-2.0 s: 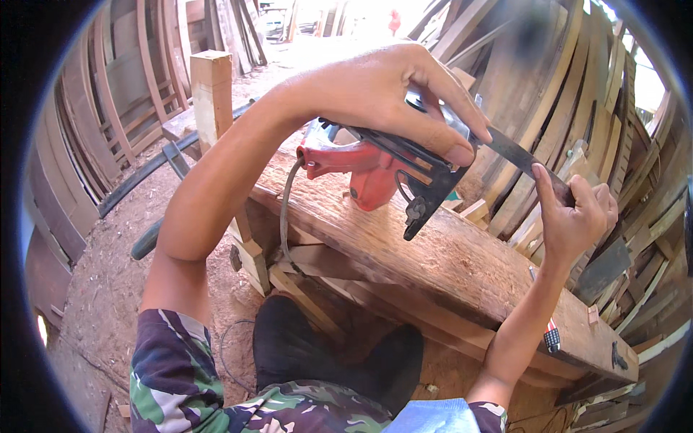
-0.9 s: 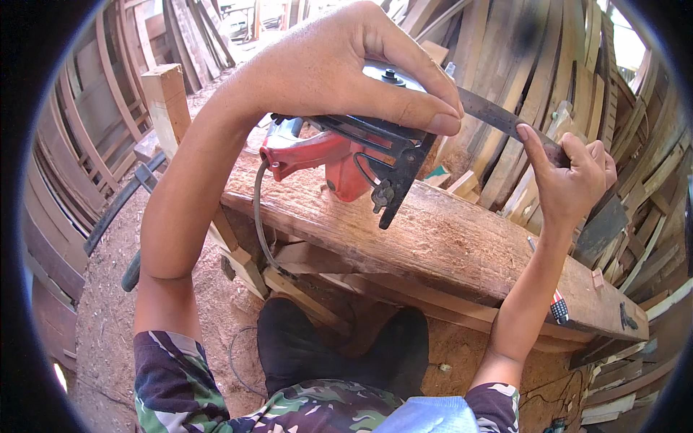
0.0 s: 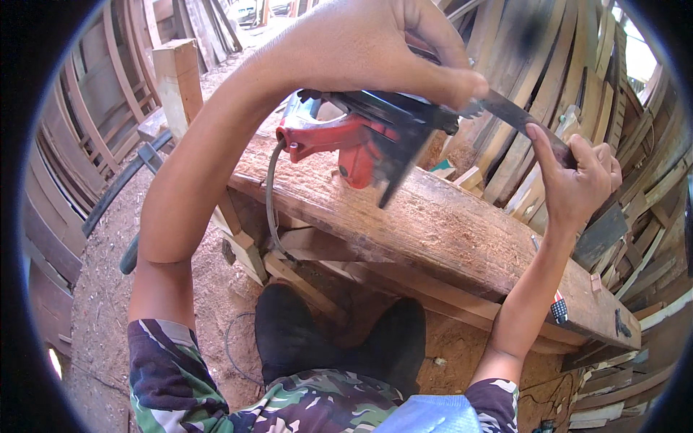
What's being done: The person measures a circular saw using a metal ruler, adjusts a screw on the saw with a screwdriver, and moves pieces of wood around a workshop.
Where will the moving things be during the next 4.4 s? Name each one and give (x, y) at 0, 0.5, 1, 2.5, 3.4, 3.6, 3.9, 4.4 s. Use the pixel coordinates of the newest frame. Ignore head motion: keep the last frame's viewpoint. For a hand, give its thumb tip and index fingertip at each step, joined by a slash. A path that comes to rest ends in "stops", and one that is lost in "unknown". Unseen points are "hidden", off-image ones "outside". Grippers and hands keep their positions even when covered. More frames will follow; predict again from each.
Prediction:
red and black circular saw: (374, 128) (374, 125) (378, 126) (416, 123) (406, 124) stops
L-shaped metal ruler: (525, 123) (515, 116) (512, 112) (510, 120) stops
left hand: (485, 111)/(482, 115) (415, 90)/(448, 79) (397, 108)/(442, 74) (397, 99)/(419, 66) (415, 96)/(438, 73) (411, 98)/(434, 74) (415, 98)/(438, 78) (418, 98)/(441, 75)
right hand: (526, 127)/(567, 167) (519, 125)/(558, 156) (515, 124)/(555, 154) (511, 125)/(550, 161) (510, 125)/(550, 163) (513, 125)/(553, 162) (507, 129)/(550, 158) (513, 127)/(558, 165)

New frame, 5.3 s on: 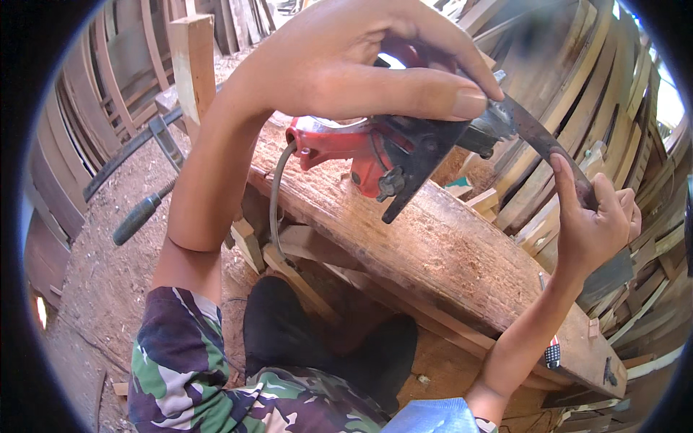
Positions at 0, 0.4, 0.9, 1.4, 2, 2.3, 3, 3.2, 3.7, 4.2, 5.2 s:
red and black circular saw: (398, 141) (384, 141) (378, 139) (378, 139) (404, 134) (406, 130) (422, 124) (412, 131) (399, 128) (402, 127) (411, 133)
L-shaped metal ruler: (547, 146) (558, 150) (561, 154) (561, 155) (632, 118) outside outside outside outside (211, 1) (553, 149)
left hand: (481, 121)/(510, 91) (497, 107)/(486, 101) (521, 134)/(501, 132) (521, 135)/(504, 142) (491, 96)/(475, 95) (498, 98)/(487, 101) (510, 109)/(520, 97) (501, 108)/(512, 97) (489, 115)/(502, 103) (491, 113)/(505, 104) (466, 106)/(508, 70)
right hand: (550, 159)/(583, 205) (555, 159)/(589, 201) (557, 159)/(589, 204) (555, 157)/(591, 205) (647, 147)/(651, 146) unknown

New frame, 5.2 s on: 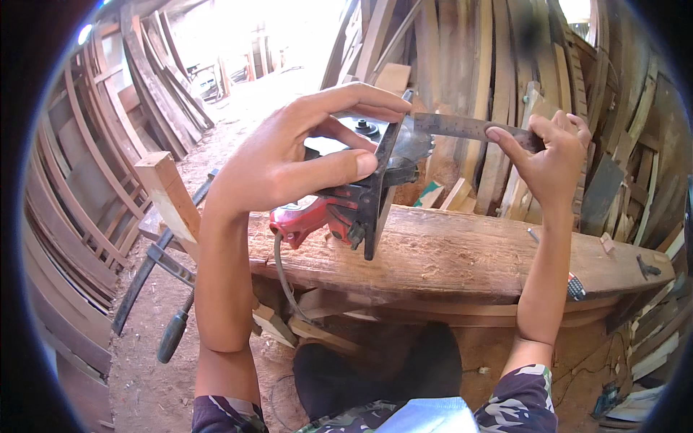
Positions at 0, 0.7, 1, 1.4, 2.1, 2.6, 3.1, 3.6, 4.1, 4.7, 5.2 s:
red and black circular saw: (352, 195) (357, 195) (350, 198) (346, 197) (372, 175) (376, 164) (368, 162) (368, 167) (354, 198) (341, 204) (355, 190)
L-shaped metal ruler: (476, 130) (467, 137) (468, 136) (472, 136) (463, 141) (466, 141) (461, 141) (463, 140) (468, 138) (472, 136) (471, 127)
left hand: (376, 160)/(400, 105) (363, 174)/(384, 123) (357, 170)/(381, 123) (371, 177)/(412, 127) (358, 170)/(370, 123) (352, 169)/(350, 104) (357, 181)/(368, 113) (365, 177)/(384, 130) (375, 174)/(388, 125) (389, 167)/(412, 159) (366, 154)/(378, 156)
right hand: (486, 135)/(533, 143) (477, 144)/(529, 156) (481, 144)/(528, 158) (482, 144)/(526, 158) (470, 151)/(510, 148) (470, 144)/(514, 162) (472, 147)/(515, 165) (474, 149)/(523, 166) (484, 141)/(529, 158) (484, 142)/(527, 158) (486, 133)/(529, 147)

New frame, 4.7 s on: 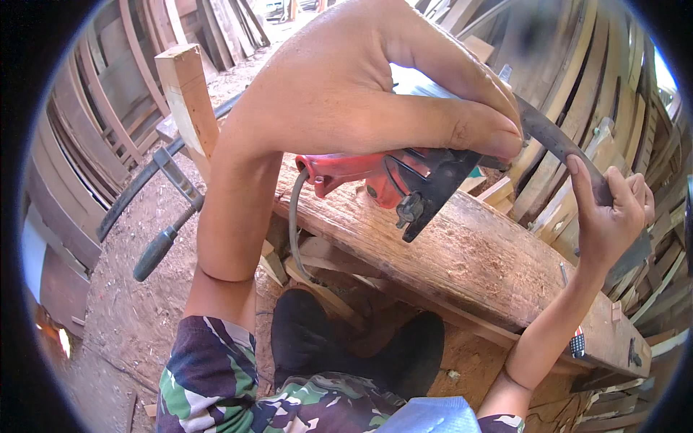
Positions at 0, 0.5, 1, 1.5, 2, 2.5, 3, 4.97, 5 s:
red and black circular saw: (409, 165) (427, 151) (415, 128) (401, 126) (410, 133) (408, 131) (407, 135) (400, 139) (401, 138)
L-shaped metal ruler: (561, 146) (564, 136) (508, 246) stops
screwdriver with flag-pattern handle: (578, 333) (578, 333) (578, 333) (628, 286) (580, 136) (555, 142) (538, 137) (530, 129) (530, 125)
left hand: (497, 142)/(527, 145) (461, 111)/(469, 120) (375, 17)/(397, 25) (334, 124)/(328, 98) (356, 129)/(332, 118) (351, 124)/(342, 103) (354, 125)/(343, 96) (353, 131)/(336, 104) (352, 132)/(341, 108)
right hand: (568, 158)/(601, 198) (576, 151)/(607, 187) (553, 258)/(574, 232) (628, 301)/(635, 285) (597, 137)/(593, 108) (588, 140)/(580, 106) (573, 140)/(566, 102) (563, 146)/(574, 93) (564, 145)/(574, 94)

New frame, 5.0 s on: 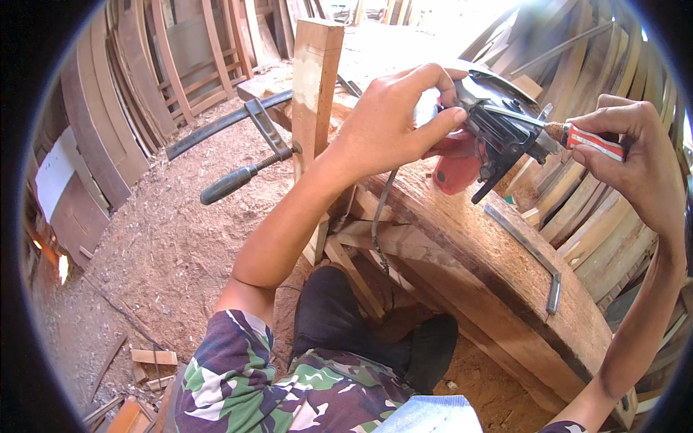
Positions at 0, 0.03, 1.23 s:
left hand: (456, 117)/(446, 98) (455, 118)/(449, 102) (464, 113)/(445, 122)

